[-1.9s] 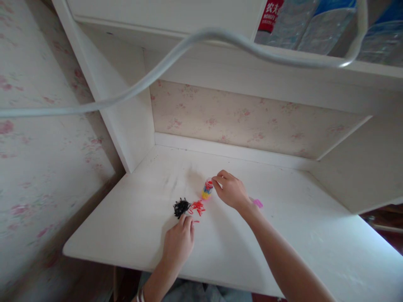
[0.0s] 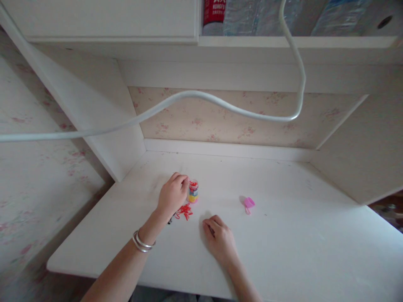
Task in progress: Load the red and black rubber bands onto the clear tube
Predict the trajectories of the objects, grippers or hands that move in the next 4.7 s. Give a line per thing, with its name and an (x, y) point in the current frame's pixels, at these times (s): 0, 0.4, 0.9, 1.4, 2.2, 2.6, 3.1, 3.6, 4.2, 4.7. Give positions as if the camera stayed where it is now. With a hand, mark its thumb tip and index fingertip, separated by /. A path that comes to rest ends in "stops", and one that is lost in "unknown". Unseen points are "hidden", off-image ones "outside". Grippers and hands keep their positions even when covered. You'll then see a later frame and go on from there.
red rubber band: hidden hidden hidden hidden hidden (192, 214) (197, 190) (191, 183) hidden hidden
red rubber band: hidden hidden hidden hidden hidden hidden (180, 231) (180, 229) (180, 229) (185, 208)
left hand: (187, 179)/(189, 181) (183, 186)/(191, 181) (184, 188)/(194, 183) (184, 186)/(195, 184) (178, 225)/(181, 221) (182, 220)/(184, 216) (177, 233)/(180, 232) (177, 236)/(180, 236) (175, 235)/(180, 235) (182, 205)/(185, 208)
right hand: (207, 223)/(202, 227) (206, 223)/(202, 226) (206, 223)/(202, 226) (206, 223)/(202, 226) (195, 219)/(191, 215) (196, 215)/(193, 217) (201, 194)/(199, 194) (194, 183)/(191, 184) (202, 205)/(200, 206) (204, 221)/(199, 222)

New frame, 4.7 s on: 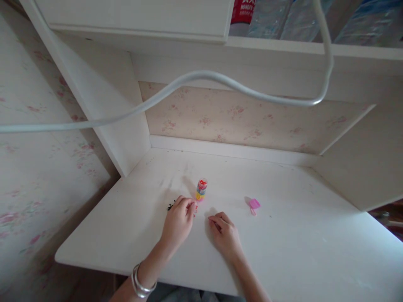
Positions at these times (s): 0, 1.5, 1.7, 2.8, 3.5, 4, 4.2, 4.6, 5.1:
red rubber band: hidden hidden hidden (204, 215) (205, 183) (204, 181) hidden hidden hidden
red rubber band: hidden hidden hidden hidden (186, 224) (185, 224) (183, 224) (192, 206) (203, 181)
left hand: (193, 204)/(196, 206) (178, 219)/(179, 219) (180, 224)/(180, 226) (186, 218)/(187, 220) (182, 229)/(185, 228) (181, 229)/(185, 227) (180, 227)/(185, 225) (189, 209)/(192, 209) (201, 182)/(202, 180)
right hand: (212, 220)/(207, 221) (202, 226)/(198, 225) (196, 222)/(195, 221) (209, 218)/(206, 221) (210, 183)/(207, 185) (208, 181)/(206, 183) (214, 181)/(212, 185) (215, 219)/(211, 223) (217, 218)/(212, 224)

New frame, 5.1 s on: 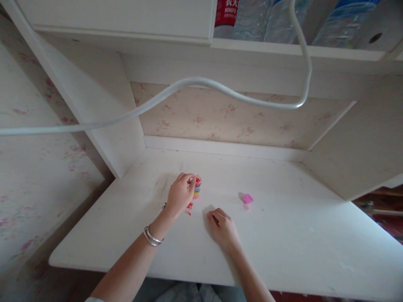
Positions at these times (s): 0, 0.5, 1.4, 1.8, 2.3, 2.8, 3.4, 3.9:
red rubber band: hidden hidden (198, 189) (196, 179) hidden hidden hidden hidden
left hand: (195, 179)/(196, 178) (183, 187)/(186, 185) (174, 225)/(178, 225) (173, 225)/(177, 227) (173, 226)/(178, 225) (174, 226)/(180, 225) (174, 227)/(180, 226) (184, 219)/(184, 219)
right hand: (211, 213)/(207, 220) (210, 214)/(206, 218) (202, 191)/(199, 193) (200, 178)/(197, 179) (198, 184)/(196, 179) (193, 185)/(195, 182) (197, 183)/(196, 178) (207, 215)/(203, 219)

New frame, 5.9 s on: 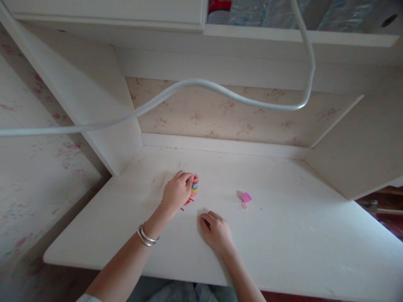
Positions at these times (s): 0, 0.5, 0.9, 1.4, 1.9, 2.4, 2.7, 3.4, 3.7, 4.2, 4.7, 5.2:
red rubber band: hidden hidden hidden (195, 199) (197, 176) (192, 175) hidden hidden hidden hidden hidden hidden
red rubber band: hidden hidden (181, 208) (180, 205) (180, 219) (179, 219) (179, 219) (179, 220) (180, 220) (180, 221) (186, 177) (195, 176)
left hand: (192, 178)/(194, 177) (182, 199)/(184, 198) (180, 213)/(176, 212) (178, 211)/(181, 208) (175, 226)/(178, 224) (176, 227)/(179, 226) (176, 226)/(179, 226) (176, 227)/(179, 227) (175, 226)/(178, 228) (176, 226)/(179, 225) (186, 178)/(188, 178) (192, 176)/(194, 177)
right hand: (204, 218)/(199, 222) (203, 218)/(199, 221) (192, 204)/(191, 201) (197, 200)/(194, 203) (202, 179)/(199, 180) (196, 175)/(194, 176) (192, 182)/(191, 176) (189, 185)/(191, 180) (188, 182)/(190, 180) (206, 202)/(204, 202) (206, 218)/(201, 217) (209, 216)/(203, 217)

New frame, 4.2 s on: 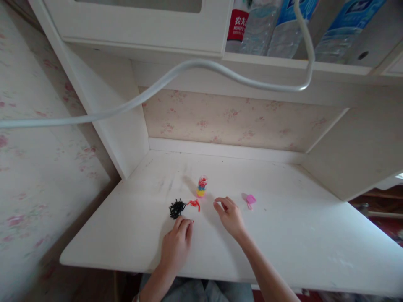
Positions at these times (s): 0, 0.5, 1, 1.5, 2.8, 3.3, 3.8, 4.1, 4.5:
red rubber band: (193, 221) (200, 179) (206, 179) hidden hidden hidden hidden hidden hidden
red rubber band: hidden hidden hidden hidden (211, 199) (210, 181) (204, 179) (202, 180) hidden
left hand: (190, 226)/(192, 226) (201, 180)/(201, 181) (203, 178)/(205, 179) (193, 204)/(196, 206) (191, 203)/(193, 203) (186, 221)/(188, 222) (185, 221)/(186, 220) stops
right hand: (217, 203)/(214, 204) (217, 218)/(212, 218) (219, 216)/(214, 218) (207, 219)/(207, 215) (215, 203)/(211, 204) (215, 183)/(212, 184) (207, 178)/(204, 178) (206, 182)/(203, 179) (202, 185)/(200, 182)

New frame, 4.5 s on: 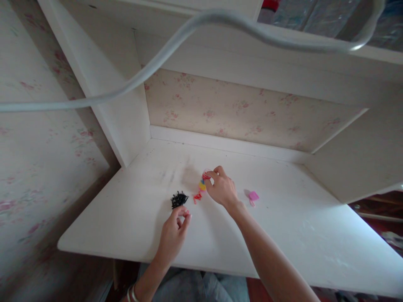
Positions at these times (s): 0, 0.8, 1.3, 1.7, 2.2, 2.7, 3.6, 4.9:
red rubber band: (191, 216) (192, 212) (212, 173) (213, 171) (211, 172) hidden hidden hidden
left hand: (189, 215)/(187, 211) (191, 214)/(194, 212) (212, 173)/(210, 168) (211, 171)/(213, 171) (209, 169)/(210, 169) (200, 178)/(210, 172) (202, 178)/(211, 172) (193, 203)/(193, 203)
right hand: (207, 179)/(205, 176) (213, 210)/(207, 206) (215, 210)/(209, 206) (216, 209)/(210, 207) (215, 209)/(210, 207) (215, 209)/(210, 208) (215, 209)/(209, 208) (206, 200)/(203, 195)

